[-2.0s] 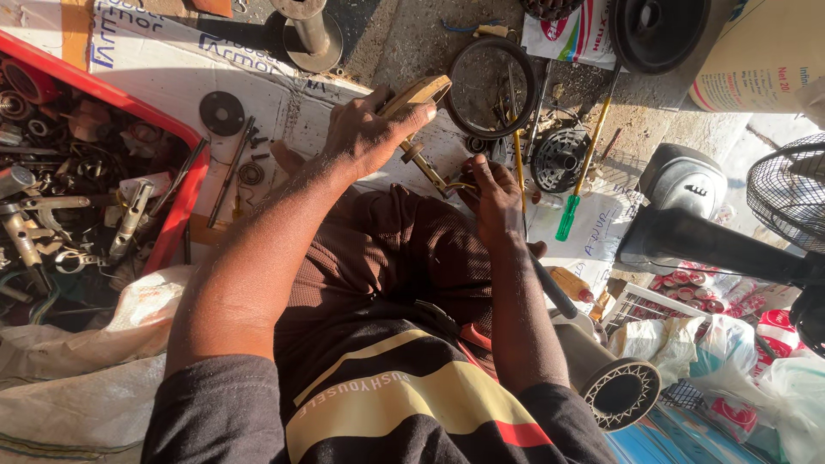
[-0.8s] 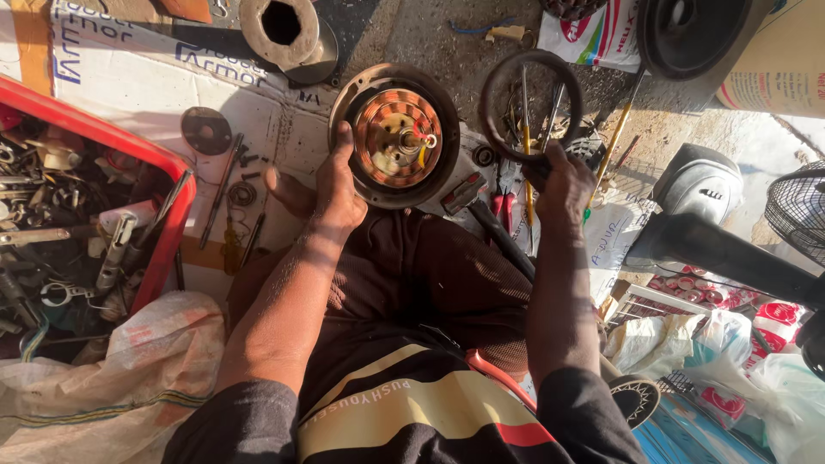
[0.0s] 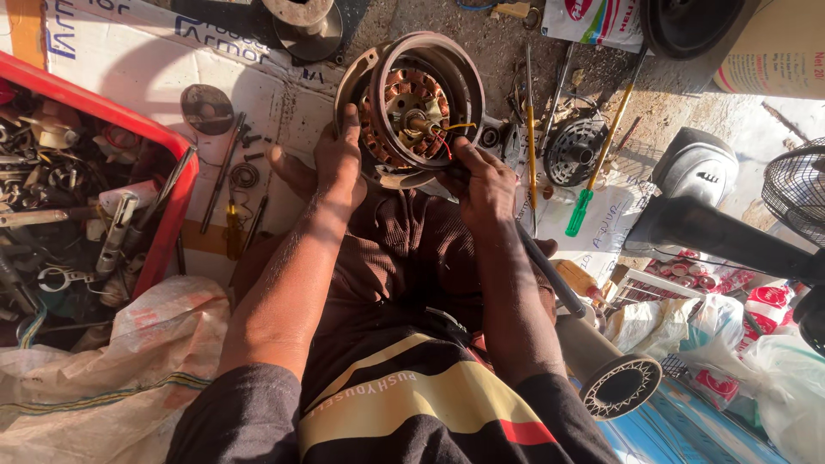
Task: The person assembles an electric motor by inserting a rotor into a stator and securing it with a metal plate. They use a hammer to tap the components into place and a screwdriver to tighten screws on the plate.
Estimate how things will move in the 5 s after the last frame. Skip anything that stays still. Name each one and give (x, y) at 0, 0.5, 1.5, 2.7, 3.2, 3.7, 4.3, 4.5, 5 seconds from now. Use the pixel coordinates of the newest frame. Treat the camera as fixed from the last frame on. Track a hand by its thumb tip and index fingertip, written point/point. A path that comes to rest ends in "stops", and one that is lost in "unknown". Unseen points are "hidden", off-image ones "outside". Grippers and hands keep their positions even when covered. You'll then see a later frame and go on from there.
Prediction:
motor housing with copper-wound stator: (406, 113) (400, 115) (403, 113) (407, 114) (404, 117) (397, 122) (414, 107) (426, 95) (433, 75)
metal rotor ring: (427, 101) (408, 108) (407, 114) (411, 114) (409, 118) (400, 125) (422, 108) (437, 95) (442, 74)
black-handled hammer: (535, 254) (535, 254) (535, 254) (535, 254) (535, 254) (500, 220) (563, 229) (591, 212) (603, 179)
left hand: (345, 103)/(355, 103) (342, 107)/(331, 98) (354, 117)/(342, 96) (345, 118)/(349, 106) (356, 116)/(334, 105) (342, 113)/(344, 102) (418, 164)/(374, 48) (452, 147)/(379, 61) (433, 116)/(400, 34)
right hand: (465, 142)/(458, 142) (444, 148)/(437, 147) (443, 139)/(447, 142) (452, 143)/(453, 138) (458, 143)/(465, 121) (473, 177)/(481, 164) (519, 202)/(527, 176) (548, 169)/(552, 140) (540, 151)/(554, 121)

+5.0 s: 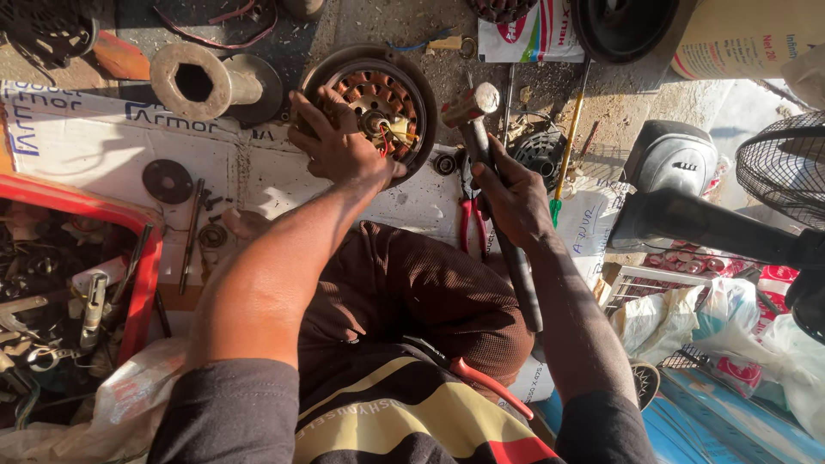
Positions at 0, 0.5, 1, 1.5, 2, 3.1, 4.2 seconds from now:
motor housing with copper-wound stator: (370, 113) (387, 107) (388, 99) (392, 110) (399, 112) (400, 115) (393, 120)
metal rotor ring: (371, 115) (387, 108) (388, 100) (392, 111) (401, 113) (400, 116) (394, 122)
black-handled hammer: (501, 206) (490, 160) (474, 71) (501, 181) (537, 252) (522, 197) (509, 247)
left hand: (380, 150)/(329, 84) (408, 158)/(374, 49) (416, 140)/(377, 35) (377, 126)/(372, 48) (426, 166)/(346, 101) (410, 149)/(375, 69) (347, 203)/(334, 190)
right hand: (477, 170)/(489, 137) (471, 124)/(486, 82) (472, 71)/(493, 24) (491, 151)/(504, 121) (531, 206)/(536, 181) (508, 167)/(513, 144) (501, 231)/(517, 214)

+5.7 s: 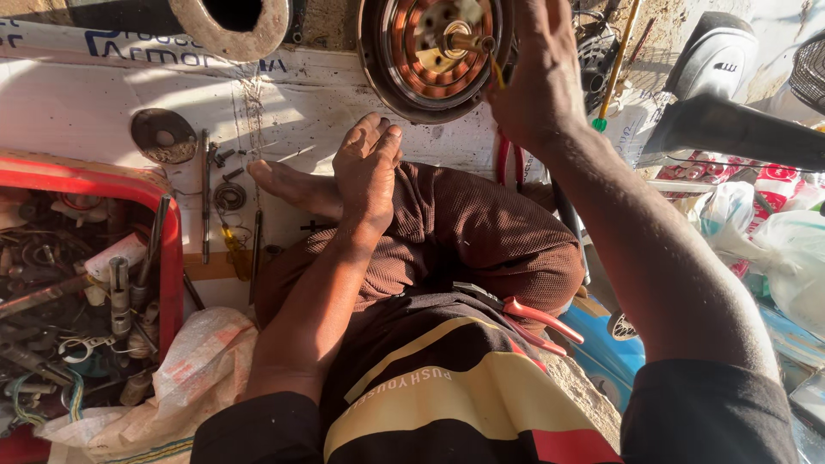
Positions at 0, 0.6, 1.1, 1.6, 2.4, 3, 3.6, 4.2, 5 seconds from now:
motor housing with copper-wound stator: (436, 44) (434, 8) (438, 76) (426, 139) (396, 112) (400, 109) (407, 63) stops
metal rotor ring: (441, 43) (436, 6) (439, 84) (429, 142) (399, 115) (401, 112) (405, 68) (399, 71) (396, 67)
black-handled hammer: (565, 213) (565, 213) (565, 213) (565, 213) (565, 213) (565, 213) (565, 213) (565, 213) (593, 192)
left hand: (393, 132)/(379, 117) (457, 102)/(430, 56) (495, 92)/(469, 120) (468, 169)/(473, 173) (451, 130)/(434, 149) (453, 130)/(433, 147) (469, 79)/(463, 89) (382, 82)/(349, 41) (430, 107)/(344, 28)
right hand: (490, 80)/outside (488, 103)/(469, 108) (492, 118)/(495, 107) (395, 66)/(396, 57) (491, 222)/(478, 216) (490, 215)/(473, 205) (466, 123)/(447, 114) (473, 85)/(480, 74) (502, 89)/(488, 86)

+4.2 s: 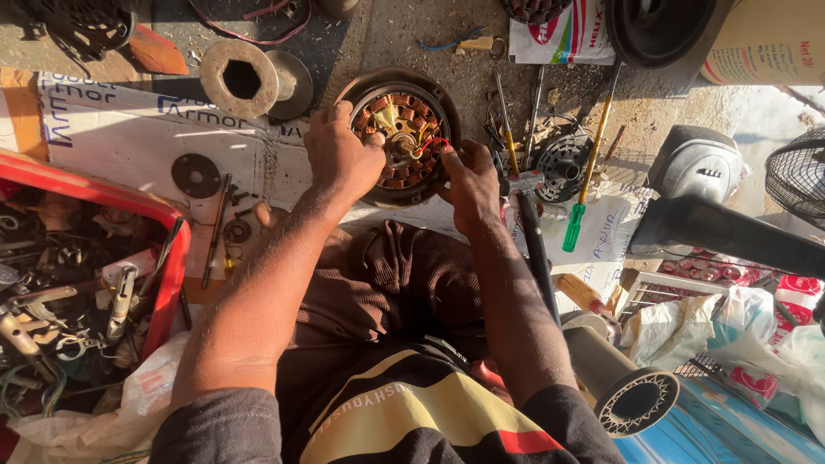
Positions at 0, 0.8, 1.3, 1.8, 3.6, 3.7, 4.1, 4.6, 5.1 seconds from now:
metal rotor ring: (397, 138) (396, 133) (397, 135) (394, 134) (564, 330) (488, 309) (415, 176) (401, 129) (402, 126)
black-handled hammer: (535, 251) (539, 245) (542, 241) (517, 256) hidden hidden (485, 234) stops
left hand: (373, 141)/(350, 108) (413, 165)/(347, 99) (415, 124)/(357, 80) (411, 127)/(349, 71) (401, 349)/(425, 261) (454, 320)/(457, 237) (362, 167)/(350, 117) (357, 123)/(342, 111) (358, 133)/(341, 120)
right hand: (450, 151)/(463, 145) (473, 156)/(466, 155) (522, 236)/(537, 209) (490, 243)/(488, 221) (609, 336)/(704, 313) (567, 243)/(549, 210) (466, 215)/(453, 186) (453, 139)/(454, 119) (447, 136)/(454, 118)

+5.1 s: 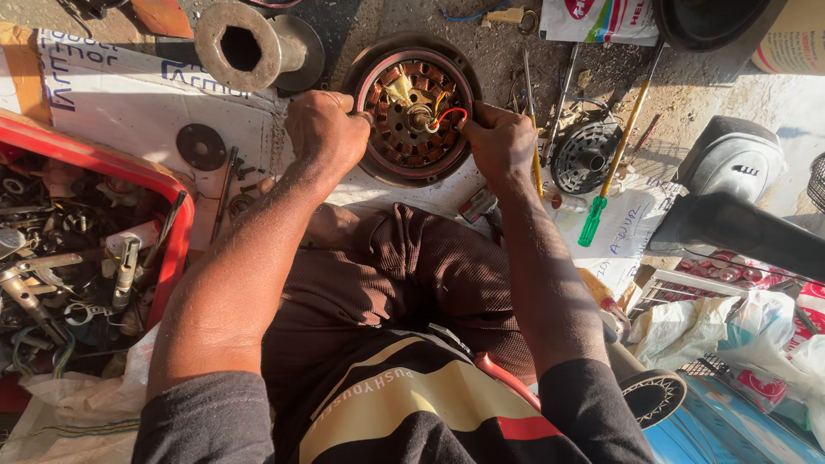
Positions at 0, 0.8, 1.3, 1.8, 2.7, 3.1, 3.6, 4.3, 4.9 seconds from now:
motor housing with copper-wound stator: (414, 112) (414, 112) (414, 112) (418, 104) (399, 104) stops
metal rotor ring: (414, 111) (413, 116) (415, 133) (409, 103) (398, 105) stops
black-handled hammer: (492, 219) (492, 219) (530, 246) (561, 268) (532, 209) (498, 126) (487, 109) (534, 253) (514, 264)
left hand: (368, 118)/(350, 104) (350, 116)/(327, 93) (371, 121)/(358, 115) (441, 143)/(367, 61) (438, 154)/(357, 57) (429, 153)/(356, 60) (437, 149)/(364, 56) (303, 146)/(296, 112) (330, 259)/(333, 247)
right hand: (461, 123)/(469, 103) (467, 126)/(480, 111) (470, 132)/(490, 123) (498, 211)/(506, 206) (501, 192)/(506, 165) (455, 49)/(466, 1) (445, 73)/(450, 39) (511, 229)/(516, 210) (486, 240)/(492, 210)

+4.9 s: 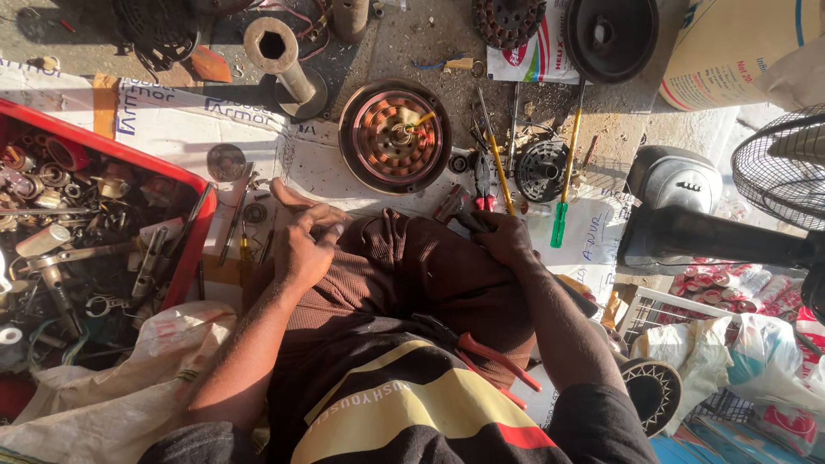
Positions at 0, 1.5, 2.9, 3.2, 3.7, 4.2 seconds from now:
black-handled hammer: (496, 237) (536, 248) stops
round metal motor cover plate: (612, 34) outside (509, 190) (509, 196) (530, 202) (457, 130)
left hand: (336, 227)/(339, 215) (329, 169)/(320, 190) (422, 109)/(414, 102) (387, 39)/(395, 42) (404, 123)/(403, 103) (418, 101)/(422, 96)
right hand: (475, 236)/(478, 210) outside (502, 197)/(491, 201) (506, 205)/(491, 200) (492, 212)/(490, 220) (447, 166)/(443, 170)

